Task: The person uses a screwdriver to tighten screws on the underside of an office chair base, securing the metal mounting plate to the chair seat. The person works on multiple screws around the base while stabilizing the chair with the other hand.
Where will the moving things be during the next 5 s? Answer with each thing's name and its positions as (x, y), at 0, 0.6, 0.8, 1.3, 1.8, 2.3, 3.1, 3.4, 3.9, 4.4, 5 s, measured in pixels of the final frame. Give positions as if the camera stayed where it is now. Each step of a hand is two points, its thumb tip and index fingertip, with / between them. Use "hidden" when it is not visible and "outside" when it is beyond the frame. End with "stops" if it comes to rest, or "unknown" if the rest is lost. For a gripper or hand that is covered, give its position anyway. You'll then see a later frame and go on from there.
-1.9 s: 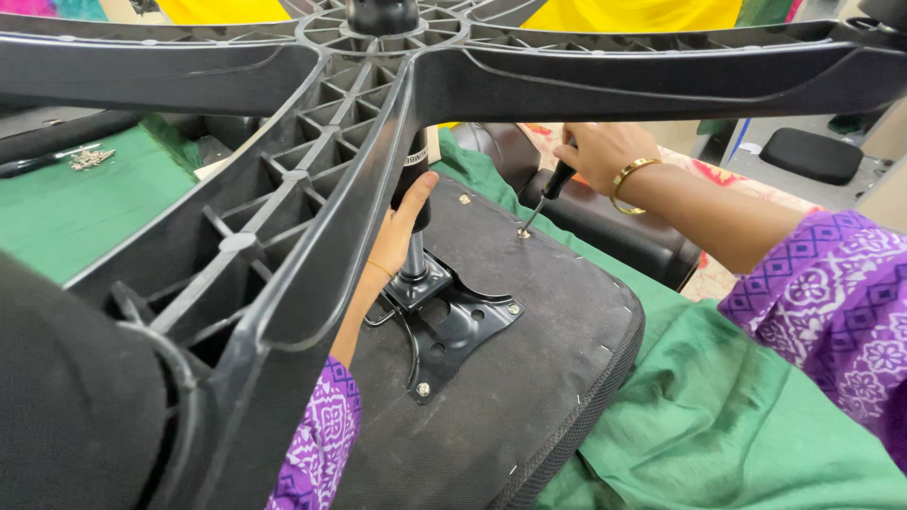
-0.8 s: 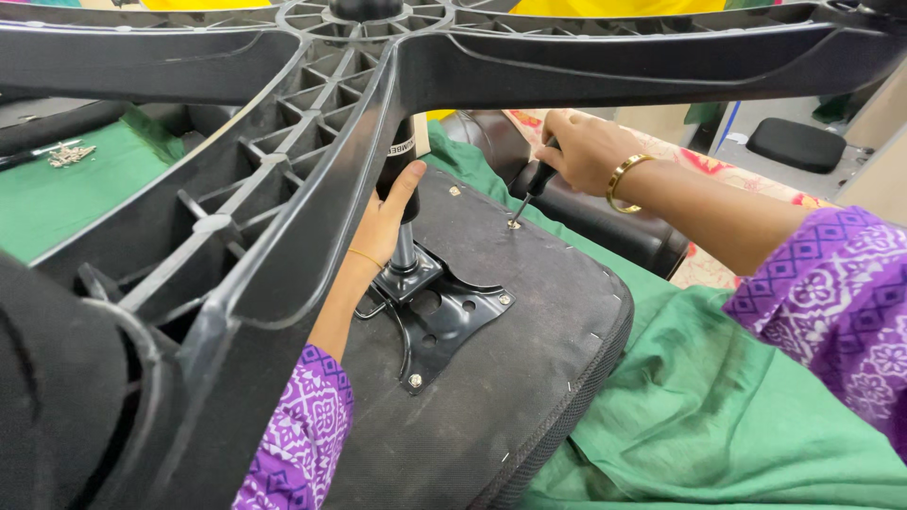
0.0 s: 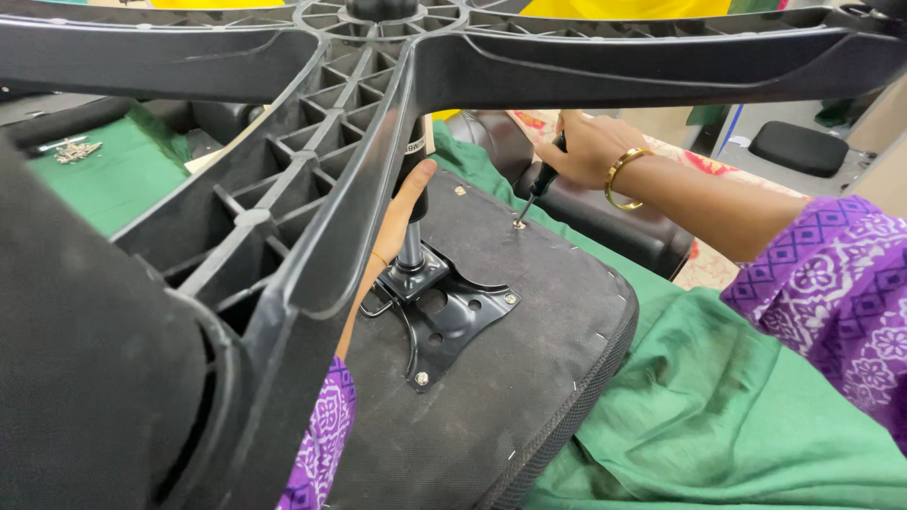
black-handled screwdriver: (543, 180) (539, 175) (537, 175) (534, 173) (531, 170) (525, 172) (537, 169) stops
left hand: (428, 168)/(390, 175) (429, 170)/(391, 187) (434, 167)/(392, 170) (428, 168)/(387, 165) (431, 169)/(393, 175) (431, 168)/(390, 153) (429, 170)/(392, 181) (430, 169)/(396, 190) stops
right hand: (543, 151)/(572, 138) (543, 145)/(572, 161) (531, 141)/(563, 135) (534, 139)/(566, 139) (528, 134)/(535, 125) (522, 137)/(537, 136) (538, 138)/(554, 120) (537, 130)/(541, 130) (527, 139)/(542, 117) (543, 128)/(554, 125) (551, 131)/(548, 118)

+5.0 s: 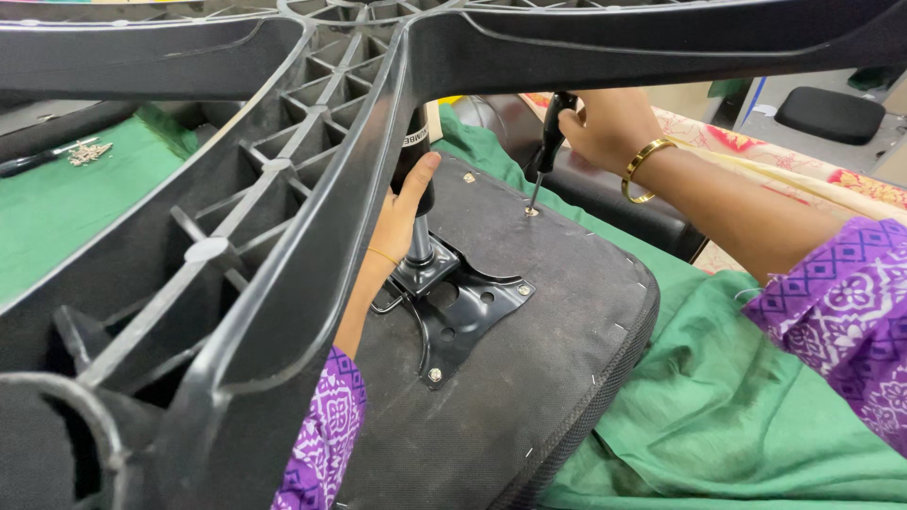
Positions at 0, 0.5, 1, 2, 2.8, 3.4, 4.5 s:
right hand: (565, 115)/(561, 102) (543, 131)/(548, 96) (559, 117)/(547, 98) (573, 123)/(555, 106) (575, 119)/(564, 105) (562, 117)/(578, 113) (561, 127)/(581, 114)

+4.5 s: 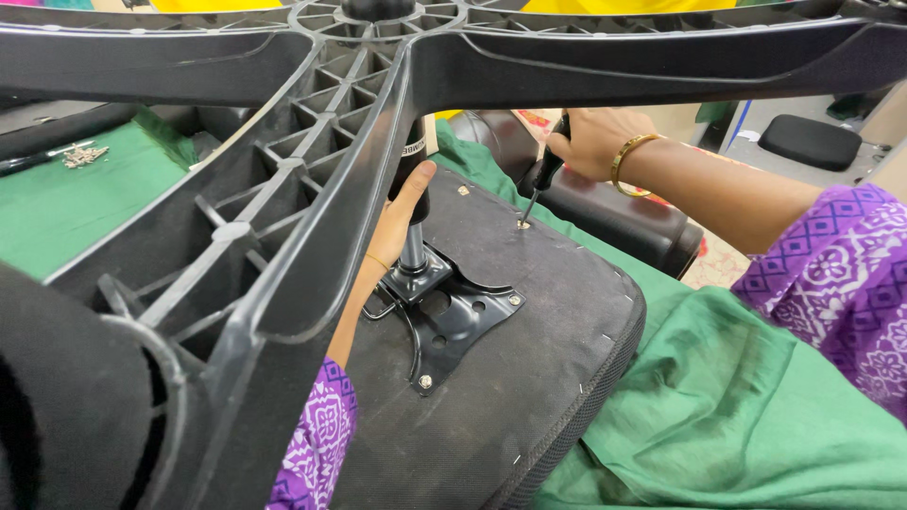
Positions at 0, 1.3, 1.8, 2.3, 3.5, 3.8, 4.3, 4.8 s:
left hand: (436, 172)/(397, 203) (438, 161)/(395, 155) (437, 169)/(399, 178) (437, 169)/(396, 191) (437, 172)/(397, 174) (437, 173)/(394, 161) (440, 171)/(394, 156) (438, 179)/(401, 216)
right hand: (555, 141)/(574, 128) (556, 146)/(569, 137) (555, 137)/(566, 130) (548, 143)/(564, 130) (544, 141)/(565, 140) (555, 142)/(576, 145) (535, 137)/(539, 118) (557, 138)/(562, 127)

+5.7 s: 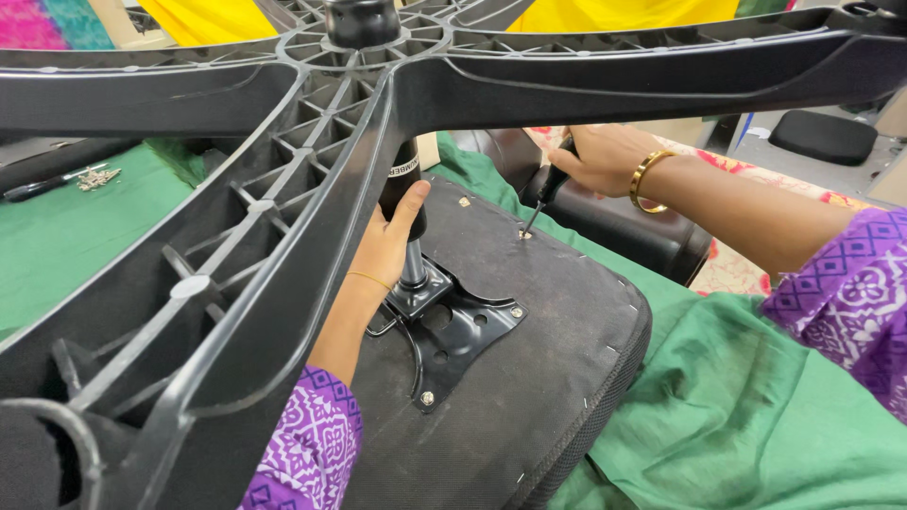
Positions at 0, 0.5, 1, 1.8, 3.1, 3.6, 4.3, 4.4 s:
black-handled screwdriver: (550, 186) (541, 187) (544, 184) (540, 185) (535, 186) (542, 188) (525, 184) (531, 184)
left hand: (426, 189)/(386, 190) (424, 184)/(386, 181) (426, 185)/(389, 195) (422, 185)/(384, 192) (426, 189)/(391, 205) (429, 190)/(392, 221) (421, 187)/(394, 219) (421, 186)/(390, 203)
right hand: (554, 156)/(576, 154) (547, 153)/(567, 140) (538, 151)/(576, 137) (551, 165)/(565, 150) (539, 155)/(563, 144) (540, 162)/(566, 153) (513, 158)/(517, 128) (521, 159)/(530, 141)

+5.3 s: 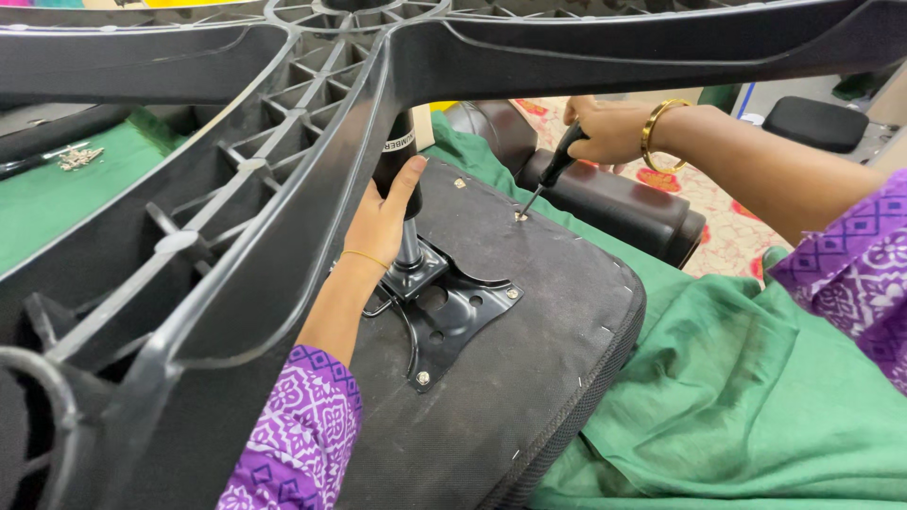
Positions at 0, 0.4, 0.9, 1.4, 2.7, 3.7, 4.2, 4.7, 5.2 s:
left hand: (419, 159)/(395, 155) (428, 163)/(390, 170) (432, 171)/(396, 212) (428, 172)/(390, 202) (431, 165)/(392, 171) (433, 163)/(395, 189) stops
right hand: (567, 150)/(576, 129) (557, 126)/(586, 133) (535, 125)/(574, 119) (534, 143)/(539, 118) (566, 134)/(601, 151) (560, 137)/(566, 122) (552, 149)/(550, 124) (568, 146)/(578, 125) (547, 140)/(572, 124)

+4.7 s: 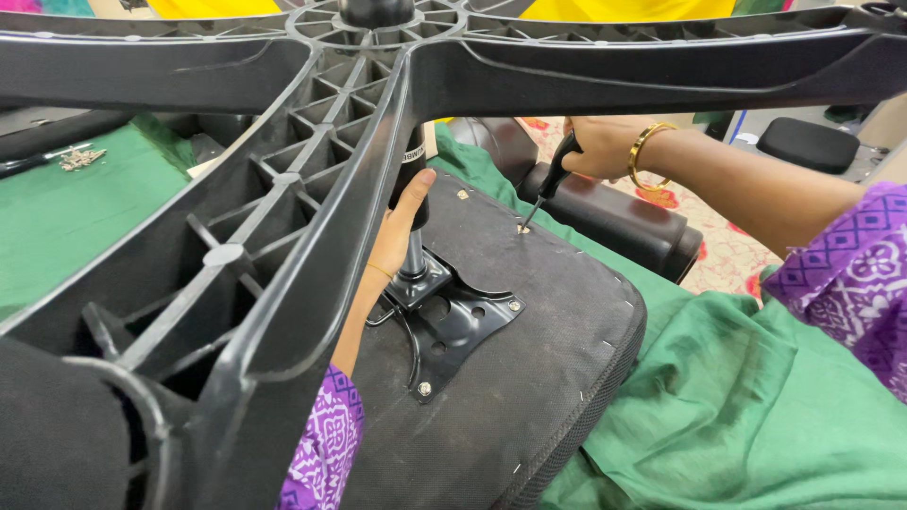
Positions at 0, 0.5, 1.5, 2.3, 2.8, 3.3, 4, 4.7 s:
black-handled screwdriver: (553, 178) (551, 177) (543, 171) (542, 173) (557, 175) (554, 179) (558, 223) (538, 338)
left hand: (434, 178)/(391, 198) (433, 179)/(394, 201) (433, 184)/(393, 222) (434, 181)/(395, 188) (432, 180)/(389, 179) (435, 175)/(389, 173) (421, 178)/(397, 180) (411, 270)/(373, 214)
right hand: (565, 161)/(575, 141) (545, 155)/(569, 140) (550, 155)/(550, 129) (557, 155)/(567, 130) (562, 136)/(594, 140) (563, 148)/(590, 133) (556, 230)/(589, 208) (505, 398)/(535, 353)

